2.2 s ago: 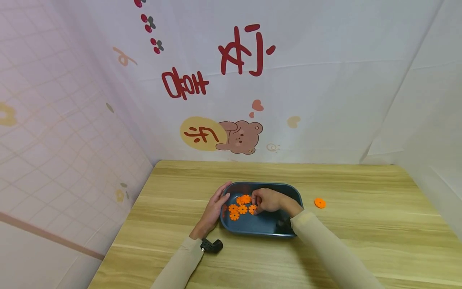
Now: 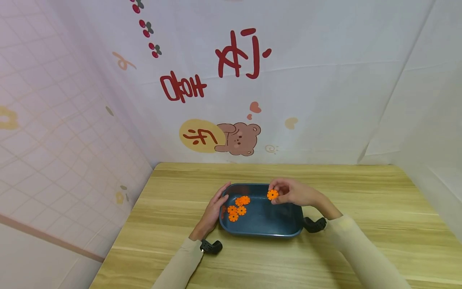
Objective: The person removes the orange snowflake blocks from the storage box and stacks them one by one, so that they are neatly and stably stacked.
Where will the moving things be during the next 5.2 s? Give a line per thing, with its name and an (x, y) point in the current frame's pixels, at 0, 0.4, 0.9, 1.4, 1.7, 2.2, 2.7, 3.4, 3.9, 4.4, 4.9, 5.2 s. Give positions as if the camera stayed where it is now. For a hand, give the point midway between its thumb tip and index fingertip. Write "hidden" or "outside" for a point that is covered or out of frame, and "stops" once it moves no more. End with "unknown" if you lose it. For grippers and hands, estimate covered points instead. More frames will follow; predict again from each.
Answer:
orange snowflake block: (272, 194) (281, 189) (294, 188) (308, 193) (315, 195) (321, 199) (319, 201) stops
right hand: (272, 199) (281, 195) (295, 192) (308, 197) (315, 199) (322, 201) stops

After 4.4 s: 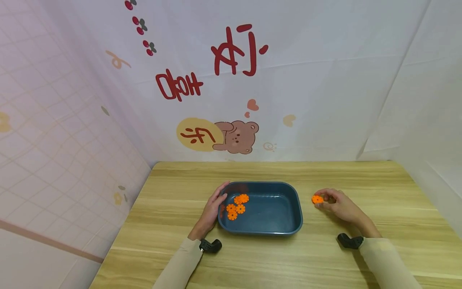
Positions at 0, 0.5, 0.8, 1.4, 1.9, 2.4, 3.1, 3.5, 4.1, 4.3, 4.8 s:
right hand: (317, 203) (317, 203) (319, 200) (302, 185) (272, 185) (249, 200) (240, 211) (241, 212) (244, 213) stops

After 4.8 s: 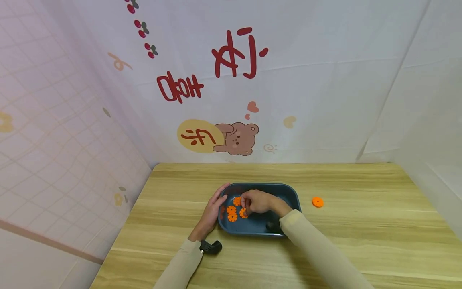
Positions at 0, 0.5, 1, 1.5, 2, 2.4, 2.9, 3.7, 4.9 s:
orange snowflake block: (243, 213) (247, 204) (251, 199) (259, 196) (276, 189) (297, 188) (319, 193) (319, 200) (318, 201)
right hand: (245, 214) (244, 206) (252, 201) (259, 198) (277, 194) (297, 192) (320, 197) (321, 203) (318, 205)

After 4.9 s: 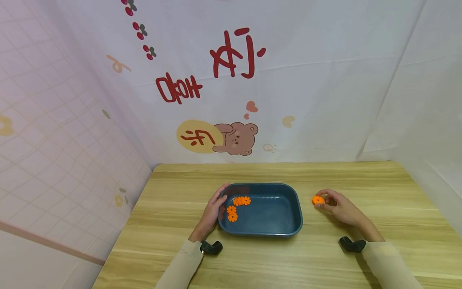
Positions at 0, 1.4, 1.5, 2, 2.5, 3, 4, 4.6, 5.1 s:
orange snowflake block: (246, 201) (246, 201) (246, 201) (246, 201) (246, 201) (247, 201) (252, 210) (254, 202) (257, 199)
right hand: (318, 203) (297, 188) (290, 186) (254, 193) (245, 202) (246, 204) (252, 212) (253, 205) (256, 204)

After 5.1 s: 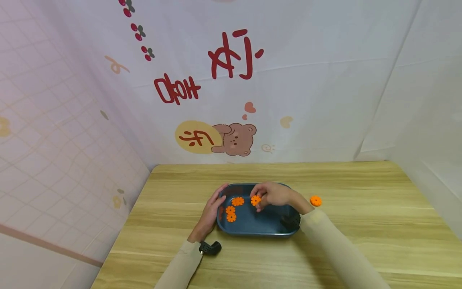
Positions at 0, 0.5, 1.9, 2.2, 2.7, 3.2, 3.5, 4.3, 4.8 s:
orange snowflake block: (256, 200) (261, 198) (312, 187) (319, 190) (320, 195) (316, 197) stops
right hand: (254, 204) (260, 203) (313, 191) (319, 193) (321, 198) (318, 200) stops

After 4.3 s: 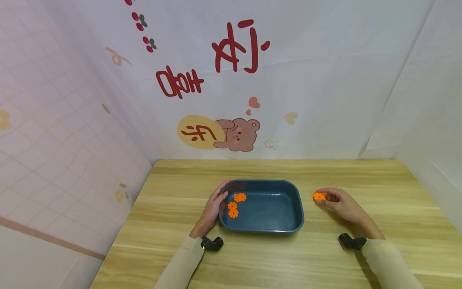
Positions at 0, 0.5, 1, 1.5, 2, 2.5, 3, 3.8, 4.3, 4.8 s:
orange snowflake block: (242, 197) (242, 197) (242, 197) (242, 197) (242, 197) (242, 197) (241, 198) (243, 206) (244, 209) (245, 205)
right hand: (320, 199) (320, 198) (312, 187) (276, 181) (246, 192) (242, 201) (242, 200) (244, 207) stops

